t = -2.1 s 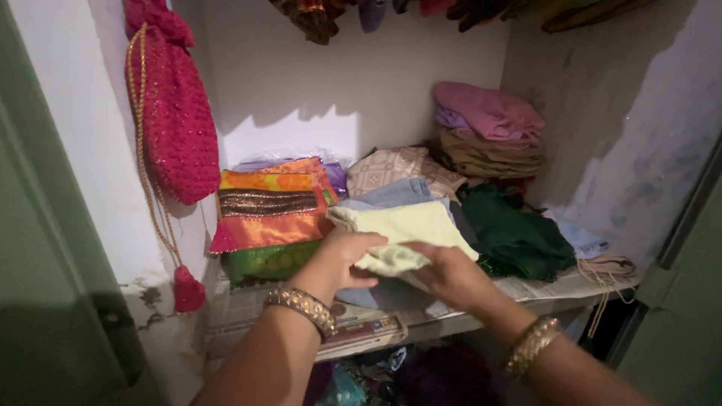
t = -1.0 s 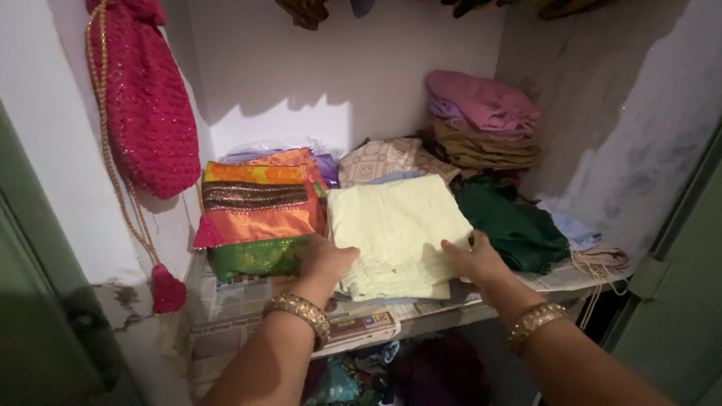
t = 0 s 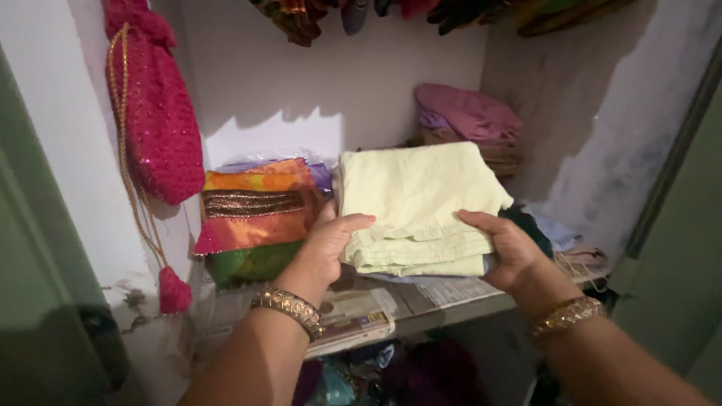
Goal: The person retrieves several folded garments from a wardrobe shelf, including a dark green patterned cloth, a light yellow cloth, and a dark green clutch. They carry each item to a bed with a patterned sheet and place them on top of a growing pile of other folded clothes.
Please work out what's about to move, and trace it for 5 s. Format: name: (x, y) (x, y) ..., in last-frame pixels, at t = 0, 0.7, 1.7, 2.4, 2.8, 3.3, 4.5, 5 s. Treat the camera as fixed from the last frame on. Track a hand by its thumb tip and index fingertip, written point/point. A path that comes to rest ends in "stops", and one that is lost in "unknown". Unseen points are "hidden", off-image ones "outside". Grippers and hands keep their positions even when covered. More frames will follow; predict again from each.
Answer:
folded clothes stack with light yellow cloth on top: (417, 209) (456, 234) (564, 374) outside hidden hidden hidden hidden
left hand: (372, 218)/(360, 196) (391, 250)/(377, 208) (451, 391)/(427, 320) outside unknown
right hand: (462, 213)/(449, 216) (528, 238)/(497, 237) (703, 357)/(626, 331) unknown

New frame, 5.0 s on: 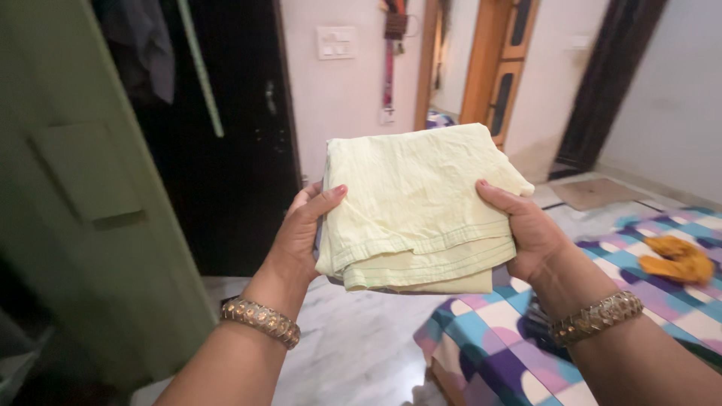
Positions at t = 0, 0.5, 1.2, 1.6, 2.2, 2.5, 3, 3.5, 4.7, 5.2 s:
folded clothes stack with light yellow cloth on top: (415, 206) (514, 242) outside outside outside outside outside outside outside outside
left hand: (341, 187)/(341, 183) (432, 206)/(435, 199) (712, 253)/(686, 240) outside outside outside outside outside outside outside
right hand: (481, 184)/(462, 183) (598, 228)/(569, 223) outside outside outside outside outside outside outside outside

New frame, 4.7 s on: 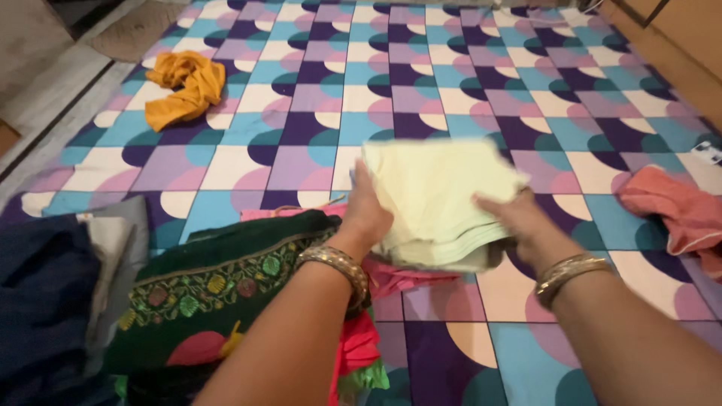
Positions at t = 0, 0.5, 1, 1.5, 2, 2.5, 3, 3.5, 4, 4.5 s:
folded clothes stack with light yellow cloth on top: (438, 201) (413, 242) (411, 246) (416, 238) (468, 290) stops
left hand: (385, 208)/(360, 157) (384, 278)/(384, 257) (388, 284)/(397, 258) (395, 241)/(398, 213) (388, 284)/(390, 256) (378, 290)/(382, 245) (302, 366)/(302, 269) outside unknown
right hand: (476, 197)/(504, 188) (426, 305)/(423, 259) (424, 327)/(418, 262) (462, 255)/(440, 226) (435, 288)/(426, 250) (414, 280)/(407, 218) (357, 319)/(340, 210) outside unknown

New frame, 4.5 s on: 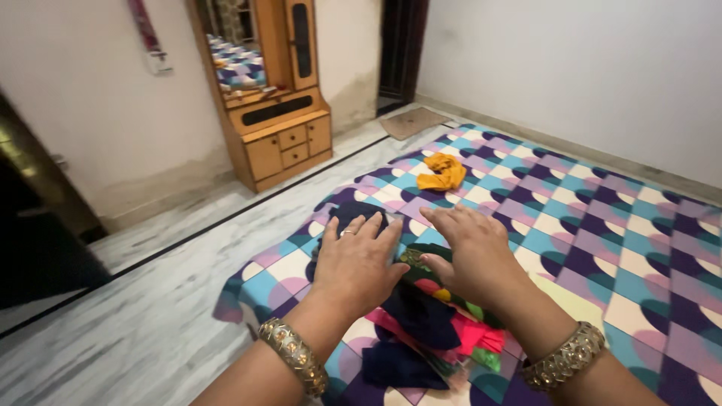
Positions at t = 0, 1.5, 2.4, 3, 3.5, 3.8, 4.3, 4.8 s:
left hand: (405, 270)/(398, 218) outside outside outside unknown
right hand: (426, 261)/(424, 207) outside outside outside unknown

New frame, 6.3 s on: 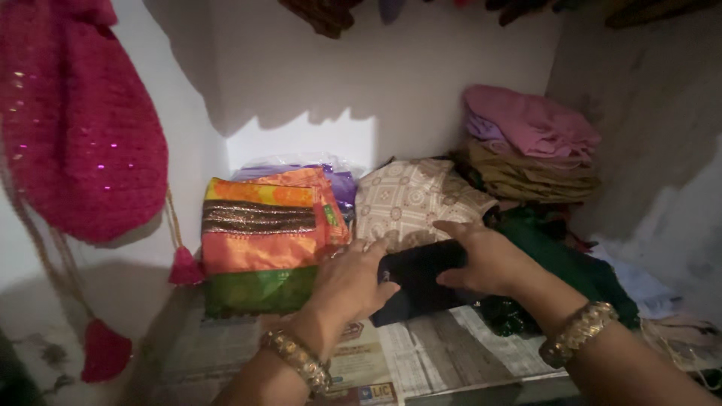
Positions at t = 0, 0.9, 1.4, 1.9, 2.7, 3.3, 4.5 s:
dark embossed clutch: (423, 282) (414, 292) (411, 261) (465, 226) (535, 262) (545, 267) (554, 268)
dark green sequined garment with tassels: (558, 276) (558, 276) (558, 276) (558, 276) (558, 276) (558, 276) (540, 307)
left hand: (395, 289)/(381, 236) (402, 311)/(374, 266) (390, 272)/(385, 231) (443, 229)/(446, 210) (508, 325)/(519, 257) (518, 289)/(475, 248) (506, 257)/(480, 280)
right hand: (443, 283)/(434, 221) (463, 330)/(420, 244) (438, 275)/(429, 235) (499, 234)/(489, 207) (565, 301)/(545, 253) (577, 271)/(605, 241) (591, 278)/(589, 297)

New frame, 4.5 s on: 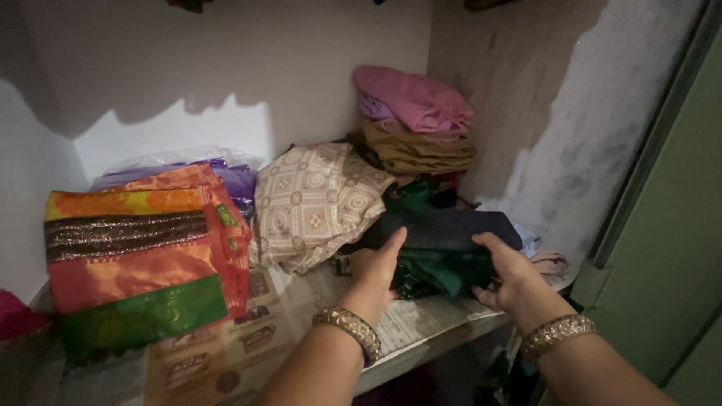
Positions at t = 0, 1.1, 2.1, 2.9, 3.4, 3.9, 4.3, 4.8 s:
dark embossed clutch: (447, 231) (456, 257) (448, 248) (518, 264) outside hidden hidden hidden
dark green sequined garment with tassels: (440, 268) (437, 317) (493, 333) outside hidden hidden hidden hidden
left hand: (405, 229)/(389, 254) (406, 263)/(349, 264) (419, 258)/(397, 259) (486, 279)/(460, 264) outside/(593, 393) unknown
right hand: (476, 235)/(477, 251) (498, 269)/(501, 285) (506, 252)/(484, 257) (601, 285)/(570, 275) outside unknown

